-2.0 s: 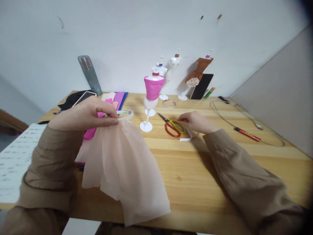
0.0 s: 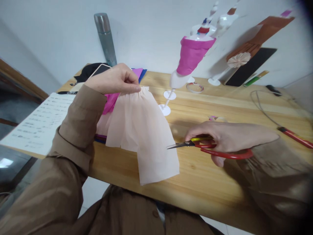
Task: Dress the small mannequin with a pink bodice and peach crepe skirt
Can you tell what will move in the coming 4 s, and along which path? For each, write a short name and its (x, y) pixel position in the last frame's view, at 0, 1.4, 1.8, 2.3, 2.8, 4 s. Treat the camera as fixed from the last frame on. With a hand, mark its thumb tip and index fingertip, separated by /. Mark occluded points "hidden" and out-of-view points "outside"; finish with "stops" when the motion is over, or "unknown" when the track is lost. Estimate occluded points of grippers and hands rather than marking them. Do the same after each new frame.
red and yellow scissors: (203, 145) (203, 146) (202, 147) (202, 147) (202, 148) (196, 150)
right hand: (210, 158)/(187, 144) (210, 155)/(187, 143) (210, 155)/(188, 146) (212, 164)/(190, 147) (208, 160)/(191, 149) (206, 164)/(184, 150)

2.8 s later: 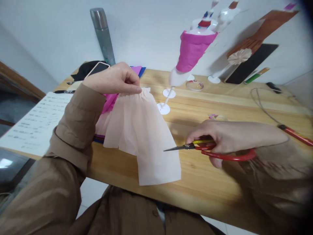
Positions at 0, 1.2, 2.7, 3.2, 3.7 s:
red and yellow scissors: (202, 147) (196, 150) (196, 150) (191, 151) (190, 151)
right hand: (208, 159)/(190, 148) (205, 163)/(183, 149) (202, 166)/(184, 153) (201, 167)/(180, 153) (192, 168)/(181, 156)

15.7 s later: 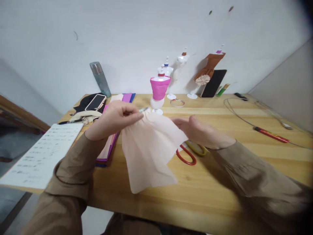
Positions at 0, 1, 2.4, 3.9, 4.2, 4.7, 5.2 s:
peach crepe skirt: (149, 147) (154, 131) (155, 133) (164, 167) (157, 162) (158, 150) (158, 153)
thin roll of tape: (145, 111) (128, 116) (130, 119) (163, 126) (161, 128) (164, 122) (163, 125)
left hand: (142, 115)/(133, 125) (128, 122)/(128, 132) (129, 125)/(131, 131) (163, 146)/(160, 140) (153, 135)/(153, 131) (146, 118)/(149, 112) (152, 126)/(144, 126)
right hand: (188, 116)/(163, 124) (178, 137)/(166, 144) (174, 140)/(180, 150) (179, 136)/(169, 138) (176, 137)/(168, 138) (182, 129)/(178, 133) (183, 129)/(179, 135)

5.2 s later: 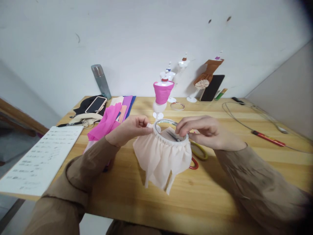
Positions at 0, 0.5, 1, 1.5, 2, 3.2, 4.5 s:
peach crepe skirt: (163, 158) (160, 154) (170, 144) (167, 129) (167, 123) stops
thin roll of tape: (168, 129) (170, 126) (179, 116) (182, 103) (181, 99) stops
left hand: (156, 130)/(148, 130) (156, 126)/(155, 122) (157, 123)/(151, 124) (157, 109)/(150, 112) (154, 105)/(148, 108) (155, 104)/(149, 105) (153, 106)/(152, 107)
right hand: (187, 134)/(183, 140) (186, 132)/(184, 137) (193, 125)/(191, 125) (183, 113)/(191, 113) (182, 105)/(188, 107) (181, 104)/(187, 106) (179, 105)/(185, 106)

